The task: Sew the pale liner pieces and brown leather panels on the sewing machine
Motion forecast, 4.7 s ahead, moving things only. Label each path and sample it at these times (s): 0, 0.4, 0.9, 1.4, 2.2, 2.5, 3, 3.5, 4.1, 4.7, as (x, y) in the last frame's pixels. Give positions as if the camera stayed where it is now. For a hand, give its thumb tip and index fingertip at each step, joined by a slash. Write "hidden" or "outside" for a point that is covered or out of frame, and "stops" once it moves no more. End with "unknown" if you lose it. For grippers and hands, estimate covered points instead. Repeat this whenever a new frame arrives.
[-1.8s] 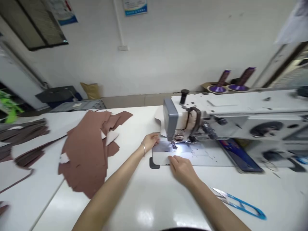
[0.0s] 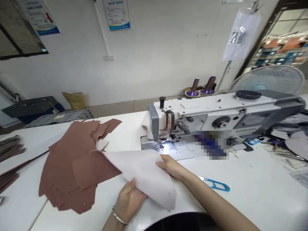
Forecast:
brown leather panel with pale backing: (135, 170) (137, 160) (129, 145) (130, 148) (128, 157) (128, 156) (127, 155) (126, 153) (126, 152) (127, 149)
left hand: (135, 176)/(141, 167) (113, 149)/(114, 141) (144, 159)/(148, 152) (156, 160)/(162, 153) (156, 156)/(164, 151) (157, 156)/(163, 151) (158, 154)/(163, 150) (159, 152)/(162, 148) stops
right hand: (155, 163)/(152, 162) (166, 168)/(164, 172) (160, 153)/(158, 153) (169, 160)/(166, 159) (167, 159)/(165, 156) (166, 159)/(164, 157) (164, 158)/(162, 154) (164, 155)/(162, 153) (164, 154)/(162, 155) (163, 152)/(161, 153)

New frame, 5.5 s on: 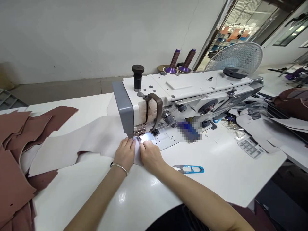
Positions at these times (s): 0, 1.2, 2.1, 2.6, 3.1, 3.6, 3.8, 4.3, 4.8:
brown leather panel with pale backing: (87, 140) (95, 127) (95, 122) (94, 122) (91, 136) (91, 137) (91, 137) (90, 138) (91, 141)
left hand: (130, 147)/(135, 141) (135, 151)/(139, 149) (130, 146)/(137, 140) (133, 145)/(134, 140) (130, 148)/(133, 146) stops
right hand: (143, 149)/(141, 149) (143, 151)/(140, 151) (143, 149)/(140, 149) (143, 147)/(141, 148) (141, 146)/(140, 148) (140, 145)/(140, 148) (139, 146)/(140, 148) (138, 146)/(138, 146) (136, 148)/(138, 146)

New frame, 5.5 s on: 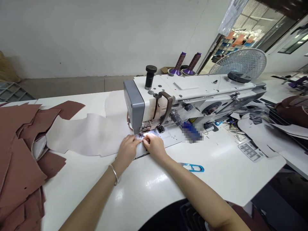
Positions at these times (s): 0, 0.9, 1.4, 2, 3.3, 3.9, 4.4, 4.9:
brown leather panel with pale backing: (97, 135) (97, 135) (97, 134) (96, 134) (111, 187) (131, 199) (134, 193) (135, 196)
right hand: (145, 140)/(144, 142) (146, 146)/(143, 143) (146, 146)/(143, 142) (146, 145)/(144, 143) (144, 141)/(144, 145) (145, 146)/(144, 146) stops

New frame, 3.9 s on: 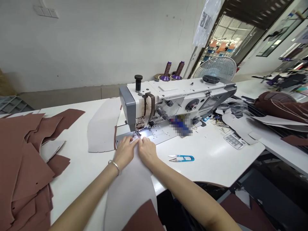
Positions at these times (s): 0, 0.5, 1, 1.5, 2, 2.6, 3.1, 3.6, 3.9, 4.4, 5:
brown leather panel with pale backing: (131, 189) (133, 184) (135, 186) (137, 185) (136, 185) (138, 178) (137, 172) (136, 165) (135, 160) (134, 153) (123, 137)

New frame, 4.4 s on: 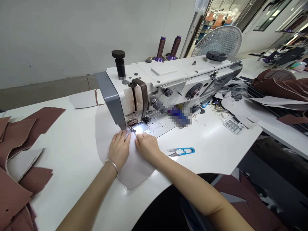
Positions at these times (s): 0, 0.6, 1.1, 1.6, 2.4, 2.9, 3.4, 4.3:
brown leather panel with pale backing: (129, 153) (115, 136) (113, 135) (114, 135) (109, 131) (107, 128) (105, 124) (105, 124)

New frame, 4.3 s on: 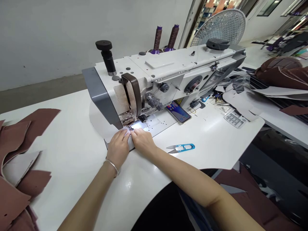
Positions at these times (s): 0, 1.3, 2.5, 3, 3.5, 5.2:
brown leather panel with pale backing: (101, 124) (104, 114) (100, 113) (99, 120) (99, 120) (97, 116)
left hand: (125, 139)/(131, 134) (121, 138)/(128, 130) stops
right hand: (133, 136)/(133, 138) (133, 136)/(132, 136) (128, 137)/(132, 138) (127, 138)/(132, 137) (127, 138)/(132, 137) (122, 153)/(126, 157)

